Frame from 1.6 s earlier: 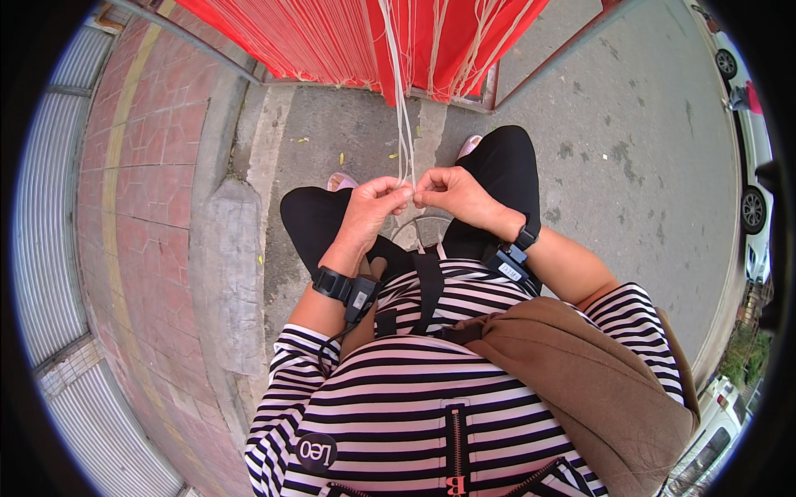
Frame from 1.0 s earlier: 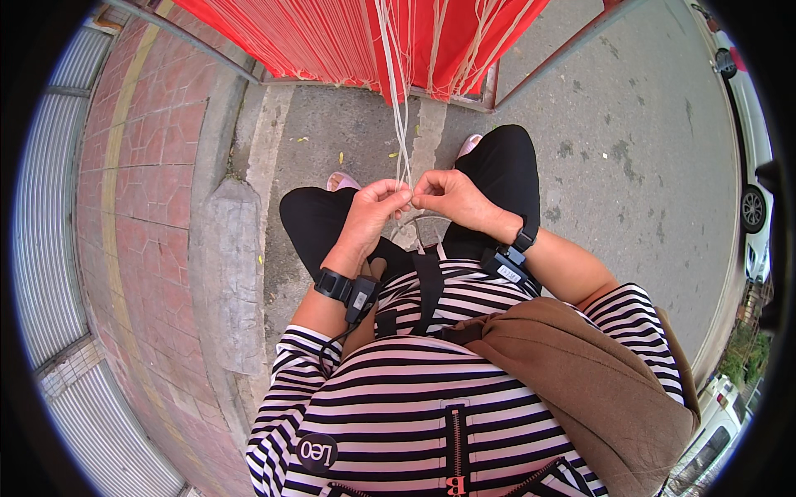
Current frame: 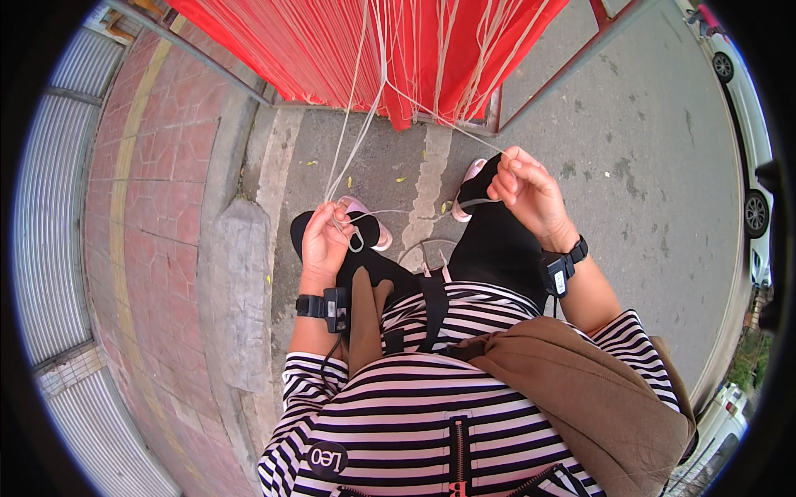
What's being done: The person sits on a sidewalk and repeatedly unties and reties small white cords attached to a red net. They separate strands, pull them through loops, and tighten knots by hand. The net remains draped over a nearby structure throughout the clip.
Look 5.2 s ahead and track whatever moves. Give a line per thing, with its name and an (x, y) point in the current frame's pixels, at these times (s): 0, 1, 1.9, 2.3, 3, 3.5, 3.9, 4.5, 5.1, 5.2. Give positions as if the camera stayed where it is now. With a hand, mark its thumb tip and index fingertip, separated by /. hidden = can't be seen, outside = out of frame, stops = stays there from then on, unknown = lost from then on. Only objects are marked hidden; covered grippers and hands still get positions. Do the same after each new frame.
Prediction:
bunch of white cords: (352, 149) (330, 142) (365, 153) (389, 162) (357, 151) (338, 168) (363, 162) (377, 163) (247, 151) (248, 153)
left hand: (328, 207)/(331, 207) (297, 218)/(299, 217) (362, 219)/(363, 220) (392, 221)/(393, 223) (341, 210)/(351, 209) (328, 211)/(339, 206) (351, 212)/(358, 204) (360, 214)/(370, 211) (220, 239)/(224, 235) (235, 235)/(240, 232)
right hand: (515, 162)/(510, 166) (573, 156)/(565, 155) (434, 182)/(434, 183) (394, 210)/(392, 214) (494, 172)/(487, 181) (649, 180)/(631, 184) (463, 177)/(457, 183) (441, 193)/(439, 198) (452, 187)/(451, 194) (450, 186)/(449, 192)

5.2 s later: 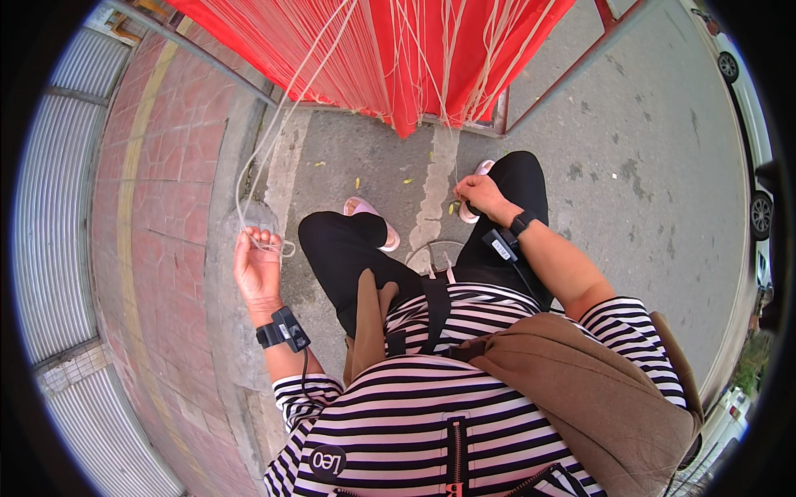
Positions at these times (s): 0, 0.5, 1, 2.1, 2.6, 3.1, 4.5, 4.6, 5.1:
bunch of white cords: (256, 155) (368, 170) (401, 176) (389, 177) (358, 149) (353, 154) (380, 159) (375, 157) (343, 149)
left hand: (244, 236)/(248, 233) (353, 224)/(359, 222) (394, 225)/(398, 224) (359, 219)/(365, 217) (316, 214)/(321, 211) (305, 206)/(310, 198) (338, 196)/(346, 178) (328, 193)/(337, 175) (301, 193)/(308, 164)
right hand: (457, 188)/(456, 194) (455, 179)/(454, 171) (407, 218)/(403, 221) (439, 201)/(434, 205) (507, 170)/(501, 172) (519, 157)/(510, 156) (530, 164)/(510, 161) (515, 169)/(492, 163) (440, 232)/(428, 225)

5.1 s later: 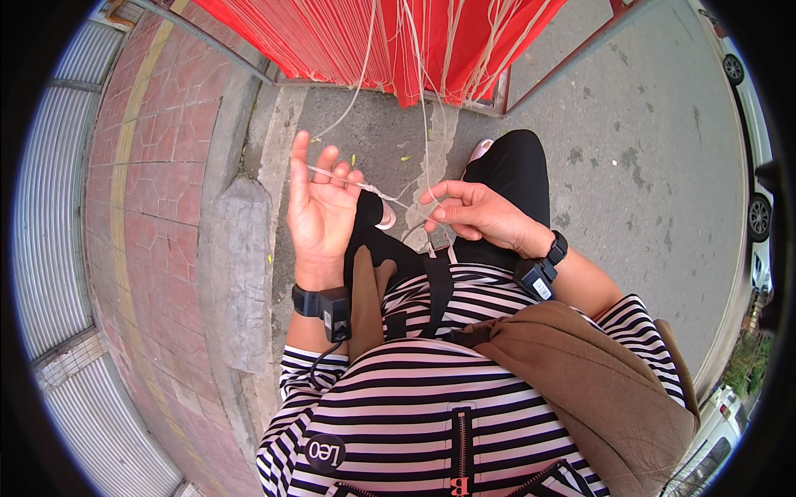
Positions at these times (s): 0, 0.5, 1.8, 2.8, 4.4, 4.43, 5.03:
bunch of white cords: (341, 118) (382, 144) (409, 142) (384, 139) (434, 129) (435, 129) (417, 141)
left hand: (295, 164)/(303, 134) (392, 190)/(399, 177) (443, 248)/(441, 231) (394, 184)/(406, 178) (398, 180)/(407, 174) (396, 179)/(404, 173) (334, 164)/(340, 156)
right hand: (441, 207)/(428, 200) (457, 183)/(446, 161) (460, 183)/(443, 159) (476, 169)/(464, 148) (423, 193)/(425, 187) (423, 193)/(426, 188) (456, 200)/(459, 200)

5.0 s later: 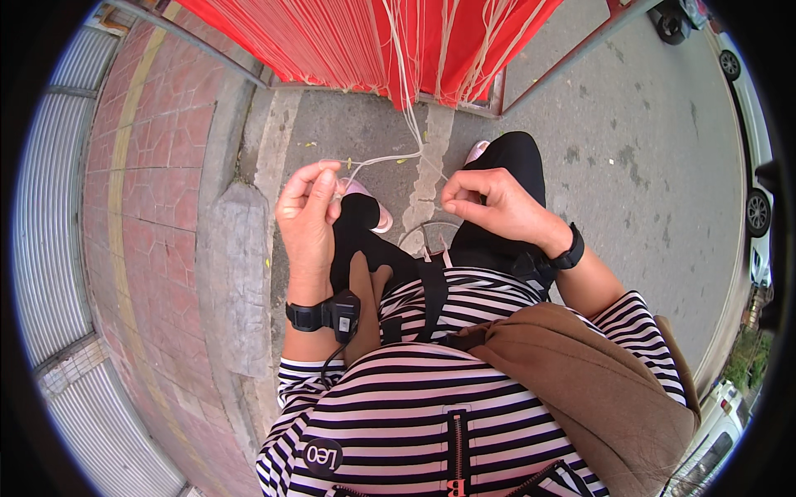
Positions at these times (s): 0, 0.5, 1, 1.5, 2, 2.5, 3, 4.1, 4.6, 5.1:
bunch of white cords: (410, 149) (317, 97) (369, 130) (398, 137) (390, 136) (393, 142) (412, 123) (367, 130) (424, 136) (421, 133)
left hand: (327, 174)/(334, 165) (256, 189)/(259, 182) (304, 184)/(308, 177) (395, 202)/(398, 196) (401, 200)/(405, 192) (390, 201)/(392, 177) (350, 183)/(353, 167) (388, 200)/(395, 186) (444, 232)/(455, 227) (403, 193)/(407, 189)
right hand: (451, 207)/(454, 207) (656, 308)/(636, 306) (428, 198)/(427, 194) (417, 197)/(409, 194) (417, 175)/(405, 178) (433, 156)/(421, 160) (521, 165)/(509, 168) (453, 174)/(449, 168) (422, 192)/(414, 205) (431, 164)/(422, 180)

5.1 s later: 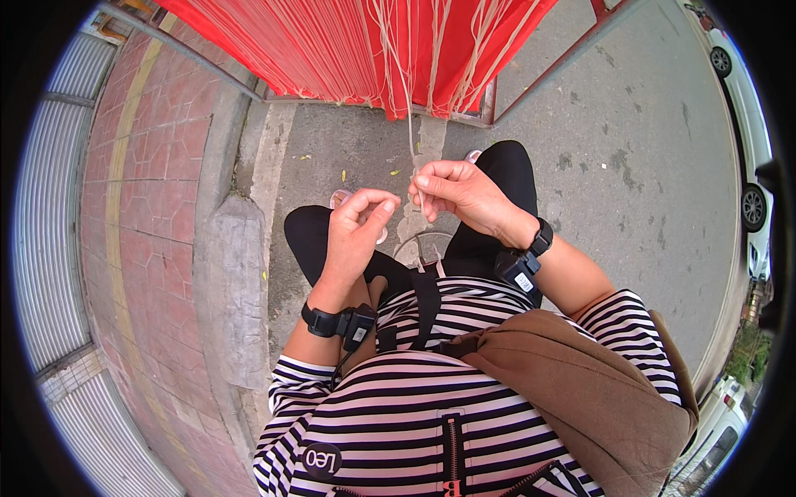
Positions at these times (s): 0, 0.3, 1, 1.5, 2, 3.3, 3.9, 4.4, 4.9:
bunch of white cords: (412, 147) (403, 145) (394, 151) (412, 152) (408, 154) (398, 99) (293, 50) (412, 144) (382, 142)
left hand: (395, 205)/(399, 202) (406, 208)/(408, 206) (397, 203)/(400, 202) (367, 195)/(378, 193) (372, 196)/(384, 196) (252, 215)/(259, 212) (188, 279)/(192, 276) (371, 219)/(373, 222) (421, 215)/(418, 215)
right hand: (422, 177)/(413, 193) (407, 190)/(401, 197) (406, 200)/(402, 197) (420, 195)/(412, 194) (434, 178)/(424, 181) (594, 147)/(585, 144) (705, 169)/(706, 160) (485, 168)/(483, 170) (447, 181)/(454, 177)

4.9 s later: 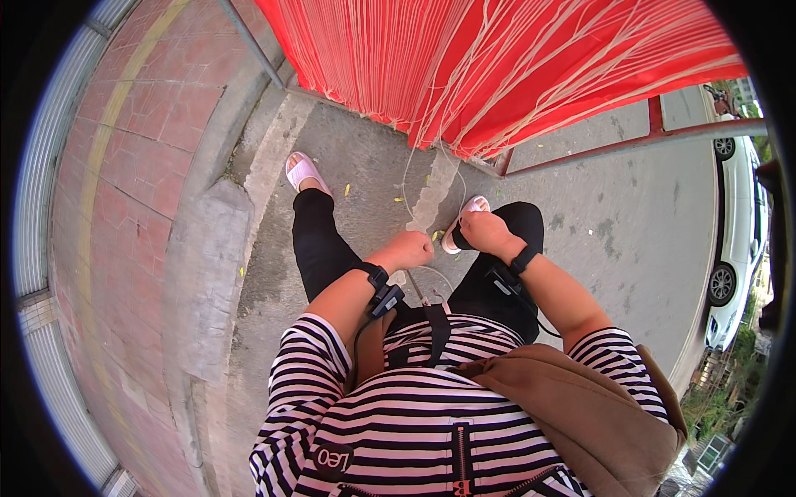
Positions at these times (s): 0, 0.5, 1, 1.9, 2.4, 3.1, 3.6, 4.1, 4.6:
bunch of white cords: (408, 174) (421, 129) (429, 128) (441, 141) (457, 141) (423, 131) (424, 147) (420, 180) (424, 149)
left hand: (429, 256)/(425, 254) (438, 257)/(436, 258) (420, 250)/(419, 252) (390, 213)/(392, 210) (453, 139)/(447, 106) (480, 197)/(478, 192) (465, 219)/(468, 213) (473, 235)/(471, 211) (413, 218)/(415, 211)
right hand: (463, 229)/(469, 227) (406, 160)/(405, 155) (434, 131)/(436, 127) (445, 143)/(445, 144) (461, 174)/(464, 175) (421, 135)/(420, 136) (426, 149)/(434, 146) (413, 172)/(412, 178) (418, 154)/(426, 154)

